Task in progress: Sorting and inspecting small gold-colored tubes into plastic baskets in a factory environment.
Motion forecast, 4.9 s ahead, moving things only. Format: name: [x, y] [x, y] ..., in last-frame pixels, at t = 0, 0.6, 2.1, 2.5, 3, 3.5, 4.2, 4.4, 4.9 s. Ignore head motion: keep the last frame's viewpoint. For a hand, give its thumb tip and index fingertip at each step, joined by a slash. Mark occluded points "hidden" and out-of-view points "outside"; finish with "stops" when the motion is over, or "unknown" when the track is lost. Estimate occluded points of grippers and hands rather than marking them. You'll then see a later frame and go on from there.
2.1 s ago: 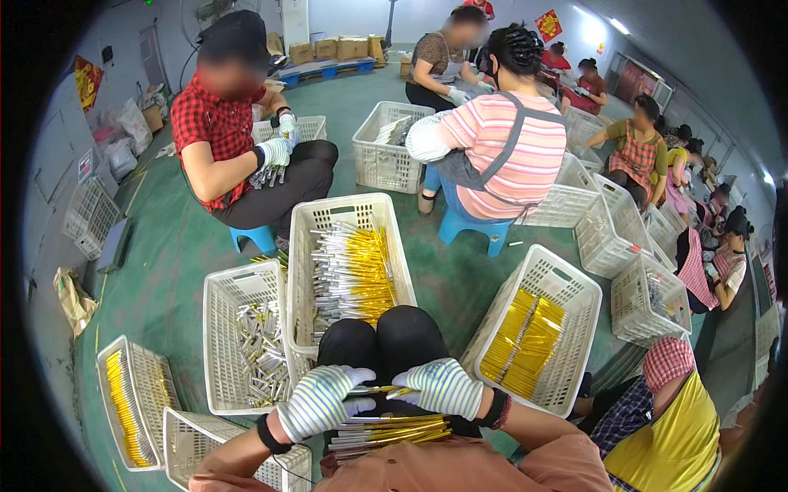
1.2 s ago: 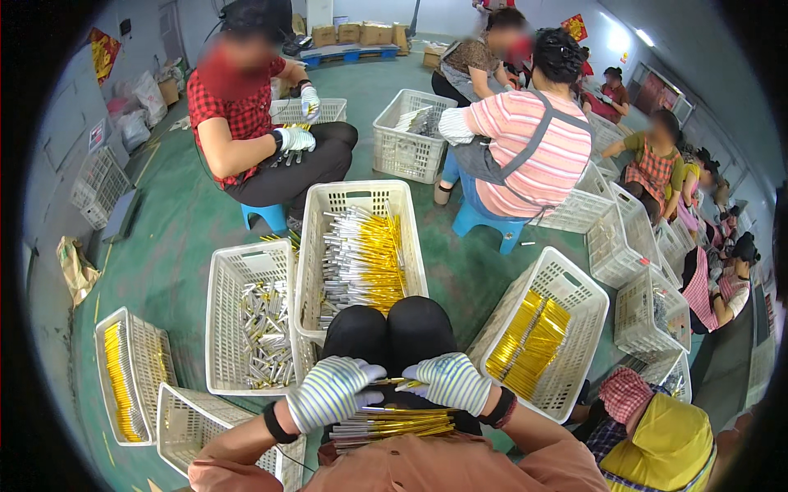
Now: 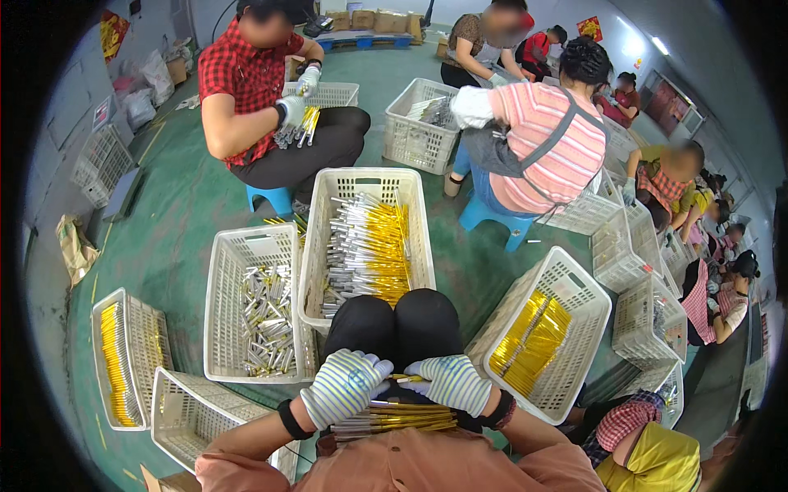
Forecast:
bunch of gold tubes with white tips: [411, 379] [406, 385] [405, 379] [404, 380] [409, 380] [406, 383] [413, 382] [424, 384] [423, 392]

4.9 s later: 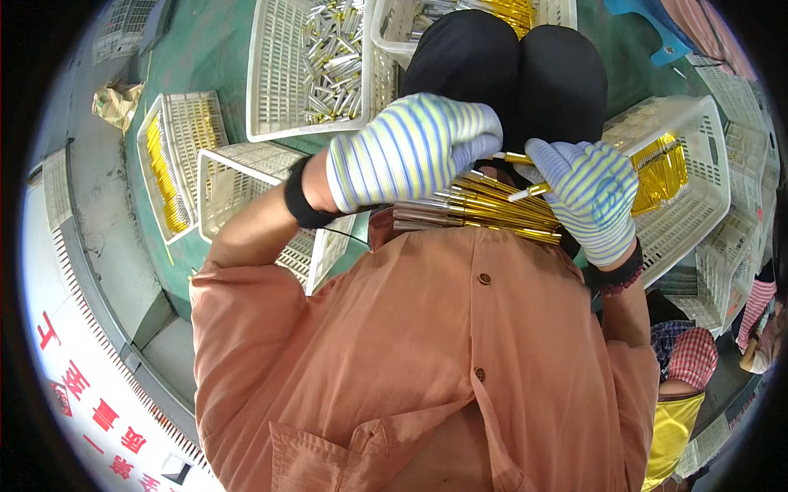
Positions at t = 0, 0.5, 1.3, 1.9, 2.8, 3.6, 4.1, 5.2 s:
bunch of gold tubes with white tips: [537, 178] [538, 172] [545, 162] [542, 156] [563, 139] [562, 159] [570, 169] [528, 194]
silver sleeves with gold ends: [495, 155] [482, 150] [471, 134] [452, 123] [386, 72] hidden hidden [461, 183]
left hand: [482, 155]/[489, 144] [474, 145]/[474, 128] [453, 134]/[454, 117] [457, 129]/[446, 108] [368, 71]/[367, 63] [497, 142]/[509, 106] [423, 180]/[434, 149] [429, 185]/[445, 155]
right hand: [539, 172]/[537, 146] [535, 172]/[535, 148] [537, 165]/[535, 139] [538, 157]/[540, 133] [544, 146]/[551, 123] [530, 165]/[535, 153] [556, 177]/[552, 167] [526, 192]/[519, 168]

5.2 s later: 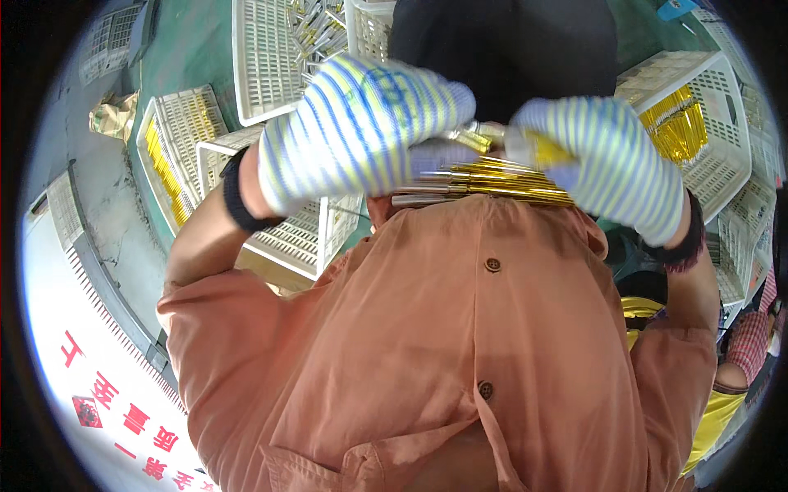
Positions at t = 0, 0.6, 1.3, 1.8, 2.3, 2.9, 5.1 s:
bunch of gold tubes with white tips: [544, 148] [515, 160] [584, 188] [553, 133] [554, 109] [554, 205] hidden
silver sleeves with gold ends: [465, 138] hidden hidden [411, 144] [476, 100] [456, 174] [400, 47]
left hand: [429, 143]/[443, 108] [445, 176]/[446, 142] [460, 150]/[452, 121] [422, 152]/[415, 128] [460, 108]/[462, 89] [428, 164]/[425, 129] [427, 47]/[425, 44]
right hand: [542, 145]/[531, 119] [516, 166]/[511, 150] [580, 167]/[580, 138] [537, 140]/[535, 114] [525, 118]/[525, 96] [560, 187]/[560, 154] [640, 95]/[637, 93]

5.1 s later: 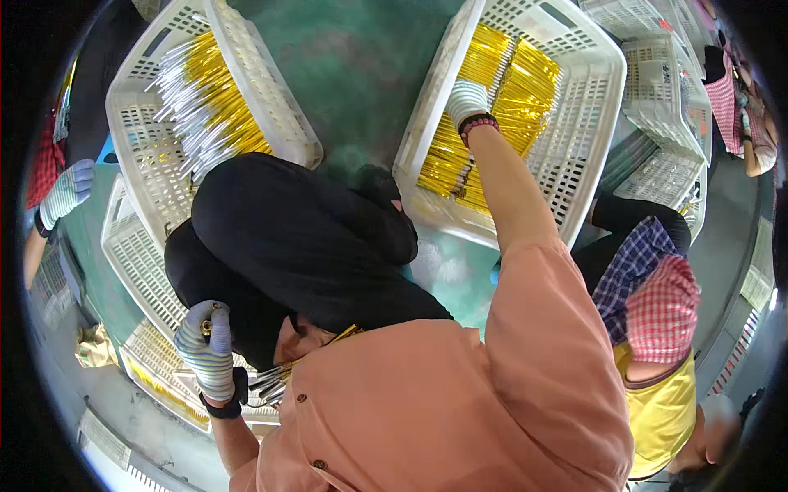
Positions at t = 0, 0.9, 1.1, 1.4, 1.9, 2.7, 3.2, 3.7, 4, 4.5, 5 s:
silver sleeves with gold ends: [206, 328] [203, 325] [205, 326] [209, 320] [257, 347] hidden hidden hidden hidden hidden hidden
bunch of gold tubes with white tips: hidden hidden hidden hidden hidden hidden [276, 342] [283, 332] [299, 329] [308, 307] [336, 330]
left hand: [218, 308]/[216, 306] [213, 304]/[214, 306] [215, 304]/[215, 306] [217, 305]/[216, 306] [269, 350]/[256, 340] [121, 304]/[105, 294] [269, 378]/[255, 338] [272, 365]/[256, 357] [268, 390]/[255, 376] [313, 354]/[304, 321] [309, 353]/[306, 333]
right hand: [452, 91]/[451, 90] [500, 130]/[495, 136] [504, 114]/[498, 117] [504, 107]/[499, 111] [500, 94]/[492, 99] [299, 363]/[307, 347] [289, 352]/[284, 340] [285, 344]/[290, 326] [305, 332]/[317, 317] [304, 323]/[298, 311] [333, 341]/[327, 320]

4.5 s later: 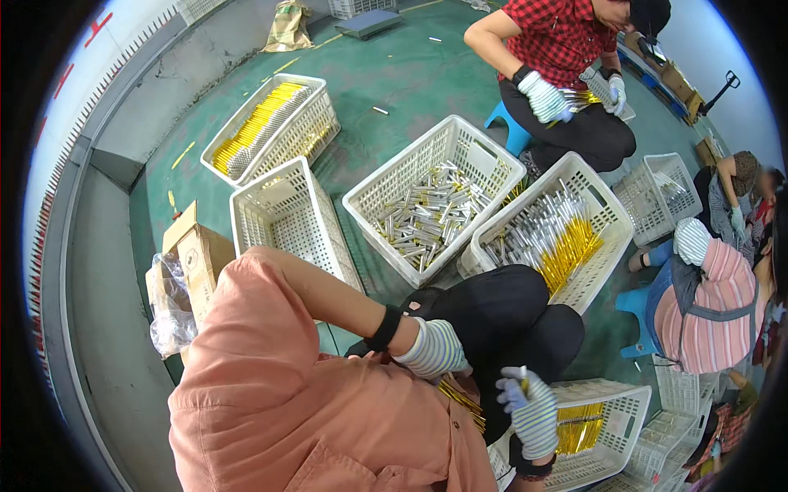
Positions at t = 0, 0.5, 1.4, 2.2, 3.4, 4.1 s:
bunch of gold tubes with white tips: [524, 385] [455, 391] [488, 397] [509, 378] [484, 422] [478, 365]
left hand: [439, 379]/[471, 371] [431, 373]/[440, 366] [463, 376]/[457, 360] [488, 342]/[495, 335] [442, 373]/[461, 354] [446, 343]/[452, 333]
right hand: [507, 383]/[504, 374] [449, 392]/[452, 380] [484, 394]/[493, 384] [493, 382]/[490, 383] [499, 406]/[497, 396] [467, 369]/[468, 356]

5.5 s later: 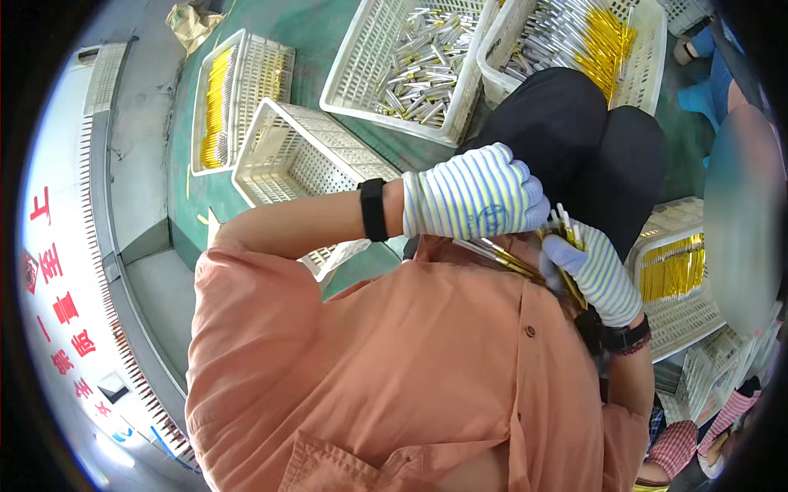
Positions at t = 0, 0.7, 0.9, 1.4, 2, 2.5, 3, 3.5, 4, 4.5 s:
bunch of gold tubes with white tips: [570, 256] [637, 232] [602, 233] [556, 235] [564, 283] [518, 237] [539, 235] [597, 262] [579, 272] [679, 275]
gold tube with silver sleeve: [502, 255] [502, 255] [509, 241] [509, 194] [536, 246] hidden hidden hidden hidden hidden
gold tube with silver sleeve: hidden [515, 268] [515, 268] [515, 268] [515, 268] [523, 239] [529, 208] [557, 220] [565, 234] [588, 146]
left hand: [520, 225]/[526, 208] [454, 220]/[473, 191] [467, 219]/[473, 206] [487, 139]/[495, 127] [490, 214]/[507, 199] [471, 247]/[470, 233] [507, 189]/[511, 177] [508, 212]/[480, 184] [519, 218]/[494, 194] [535, 144]/[520, 143]
right hand: [549, 239]/[538, 238] [625, 207]/[616, 202] [590, 204]/[577, 200] [538, 215]/[525, 215] [553, 275]/[562, 249] [510, 244]/[511, 226] [513, 227]/[516, 227] [563, 256]/[579, 245] [559, 268]/[566, 252] [700, 257]/[693, 247]

